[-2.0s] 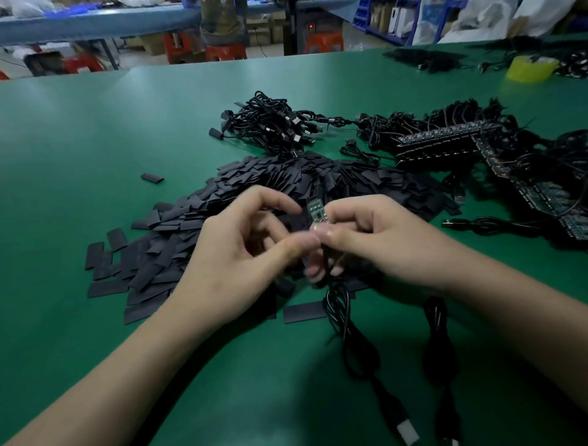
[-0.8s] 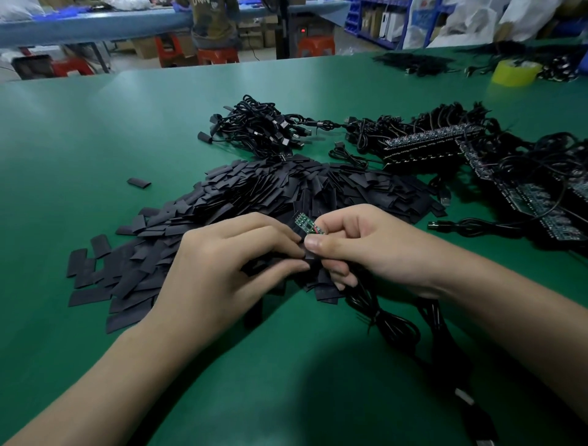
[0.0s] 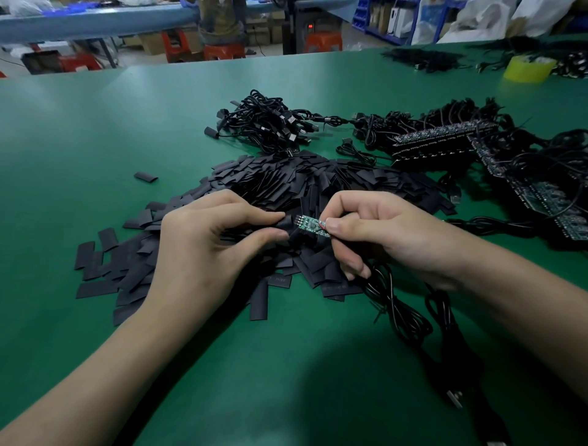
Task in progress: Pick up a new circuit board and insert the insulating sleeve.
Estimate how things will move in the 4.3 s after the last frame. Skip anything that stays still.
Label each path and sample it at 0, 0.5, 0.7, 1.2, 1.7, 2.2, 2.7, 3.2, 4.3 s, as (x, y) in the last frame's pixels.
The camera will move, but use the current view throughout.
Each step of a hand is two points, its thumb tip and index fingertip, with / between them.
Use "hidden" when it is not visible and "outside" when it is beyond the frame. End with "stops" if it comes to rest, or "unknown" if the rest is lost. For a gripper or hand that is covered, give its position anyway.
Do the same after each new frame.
black USB cable with small circuit board: (397, 311) (402, 313) (401, 315) (396, 317) (383, 313) (387, 316) (382, 316) (369, 307) (355, 312)
black USB cable with small circuit board: (452, 340) (454, 341) (455, 341) (455, 343) (455, 344) (455, 344) (456, 343) (457, 342) (462, 352)
black insulating sleeve: (278, 224) (289, 242) (291, 243) (301, 250) (296, 235) (301, 244) (303, 243) (302, 230) (300, 217)
left hand: (282, 231)/(276, 215) (294, 249)/(291, 230) (293, 253)/(292, 233) (302, 254)/(301, 236) (297, 238)/(294, 221) (301, 246)/(301, 229) (304, 247)/(301, 228) (298, 233)/(297, 204) (314, 238)/(292, 191)
right hand: (325, 226)/(329, 239) (325, 241)/(331, 251) (324, 243)/(330, 252) (318, 246)/(324, 250) (318, 239)/(324, 237) (317, 250)/(320, 247) (322, 245)/(325, 251) (322, 242)/(313, 236) (316, 232)/(315, 226)

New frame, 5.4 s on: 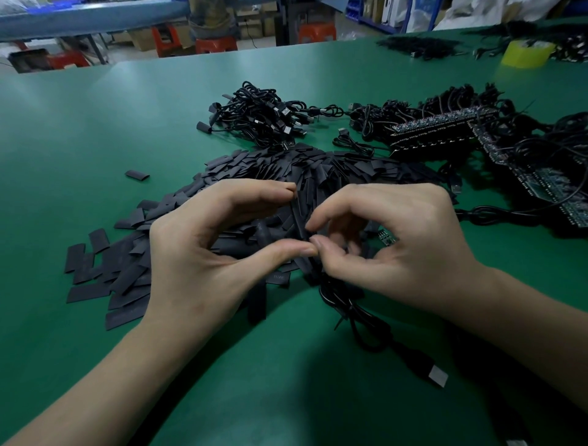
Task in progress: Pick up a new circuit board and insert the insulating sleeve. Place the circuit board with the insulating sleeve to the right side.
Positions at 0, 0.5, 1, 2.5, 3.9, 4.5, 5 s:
black USB cable with small circuit board: hidden (360, 309) (384, 302) (385, 343) (354, 298) (333, 85) (247, 95)
black USB cable with small circuit board: hidden (471, 346) (468, 340) (477, 341) (456, 318) stops
black insulating sleeve: hidden (294, 221) (297, 226) (302, 265) (276, 204) (263, 49) hidden

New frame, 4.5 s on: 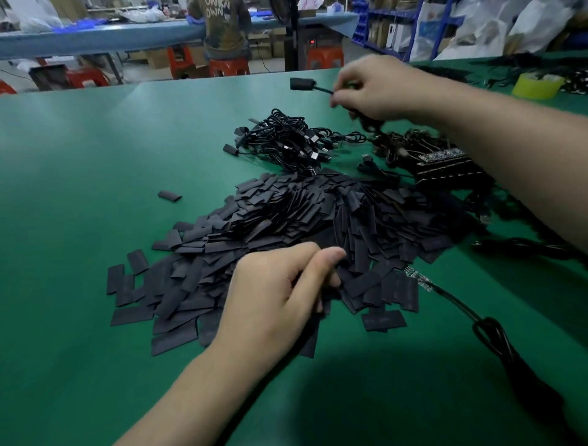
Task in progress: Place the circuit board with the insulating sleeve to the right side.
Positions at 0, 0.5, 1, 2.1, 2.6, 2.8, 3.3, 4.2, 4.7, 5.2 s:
black USB cable with small circuit board: (367, 118) (281, 124) hidden hidden hidden hidden hidden hidden hidden hidden
black USB cable with small circuit board: (503, 349) (503, 349) (516, 365) (487, 318) (491, 321) (486, 319) (494, 331) (501, 336) (505, 338) (505, 341)
black insulating sleeve: hidden hidden (347, 281) (356, 261) (346, 253) (347, 255) (349, 264) (357, 277) (361, 273) (358, 267)
left hand: (336, 242)/(331, 284) (303, 268)/(349, 242) (367, 287)/(354, 269) (367, 269)/(361, 248) (352, 259)/(346, 238) (352, 263)/(346, 243) (357, 271)/(349, 248) (370, 293)/(364, 262) (370, 290)/(364, 259) (365, 272)/(360, 252)
right hand: (328, 97)/(329, 104) (269, 100)/(276, 98) (414, 288)/(429, 278) (367, 251)/(372, 268) (386, 243)/(384, 269) (382, 242)/(383, 273) (374, 262)/(379, 291) (380, 261)/(388, 289) (378, 258)/(380, 285) (379, 263)/(377, 250)

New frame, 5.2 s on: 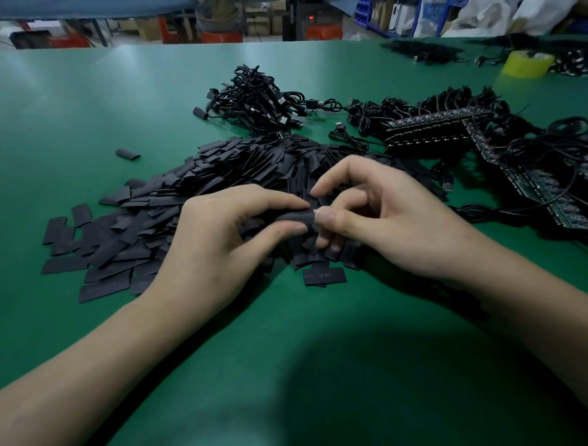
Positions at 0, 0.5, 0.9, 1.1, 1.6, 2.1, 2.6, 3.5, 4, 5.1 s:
black USB cable with small circuit board: (423, 283) (399, 268) (394, 263) (387, 259) (380, 269) (377, 267) (385, 271) (391, 280) (393, 290) (373, 198)
black insulating sleeve: (297, 218) (287, 210) (293, 214) (294, 207) (300, 217) (301, 214) (304, 220) (299, 200) (302, 201) (327, 179)
left hand: (303, 222)/(301, 204) (292, 212)/(294, 193) (299, 217)/(296, 198) (294, 211)/(294, 191) (299, 216)/(302, 195) (300, 217)/(300, 193) (300, 217)/(303, 213) (310, 215)/(291, 174) (312, 221)/(295, 176) (249, 169)/(213, 128)
right hand: (318, 214)/(319, 202) (324, 210)/(320, 207) (317, 217)/(318, 211) (323, 207)/(321, 204) (322, 217)/(310, 223) (322, 215)/(313, 219) (314, 222)/(310, 225) (315, 215)/(311, 206) (325, 218)/(323, 217) (328, 195)/(347, 218)

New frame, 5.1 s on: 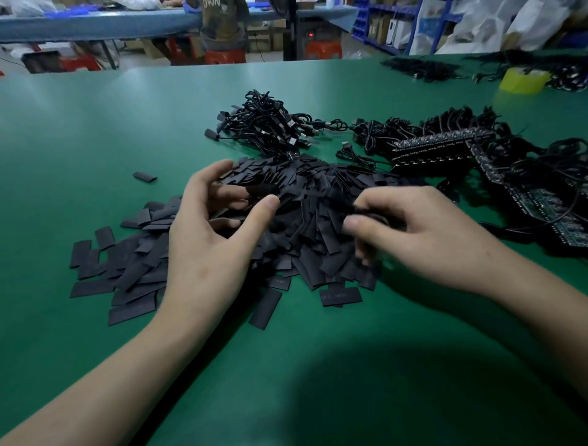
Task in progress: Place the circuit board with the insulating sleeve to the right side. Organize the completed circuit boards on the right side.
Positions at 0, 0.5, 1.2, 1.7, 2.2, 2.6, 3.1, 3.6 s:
black USB cable with small circuit board: (395, 235) (265, 63) (250, 104) hidden hidden hidden hidden hidden
black insulating sleeve: (338, 200) (232, 76) (218, 114) stops
circuit board strip with black cables: (439, 138) (439, 138) (439, 138) (439, 138) (439, 138) (439, 138) (456, 137) (449, 138)
left hand: (269, 198)/(235, 159) (297, 223)/(283, 187) (309, 233)/(300, 204) (307, 236)/(301, 211) (310, 237)/(306, 216) (363, 192)/(352, 191) (435, 124)/(441, 123) (423, 142)/(421, 133)
right hand: (344, 220)/(362, 242) (279, 75)/(283, 88) (390, 140)/(396, 141) (358, 160)/(374, 157) (414, 115)/(412, 115) (355, 187)/(356, 172) (366, 193)/(369, 191) (404, 178)/(419, 157)

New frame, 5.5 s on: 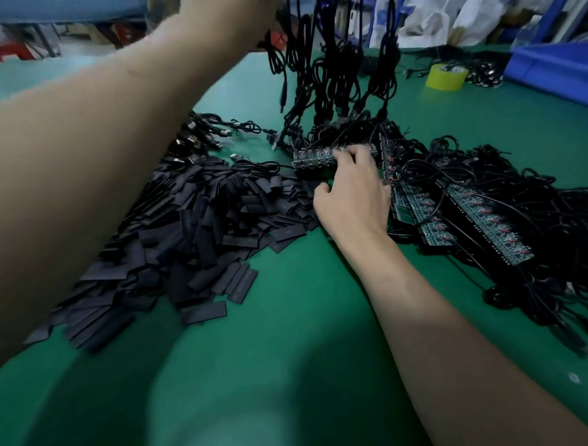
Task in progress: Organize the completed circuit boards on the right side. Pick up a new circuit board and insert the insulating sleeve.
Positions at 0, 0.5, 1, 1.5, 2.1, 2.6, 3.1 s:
circuit board strip with black cables: hidden hidden (135, 341) (210, 292) (233, 280) (229, 292) (224, 301)

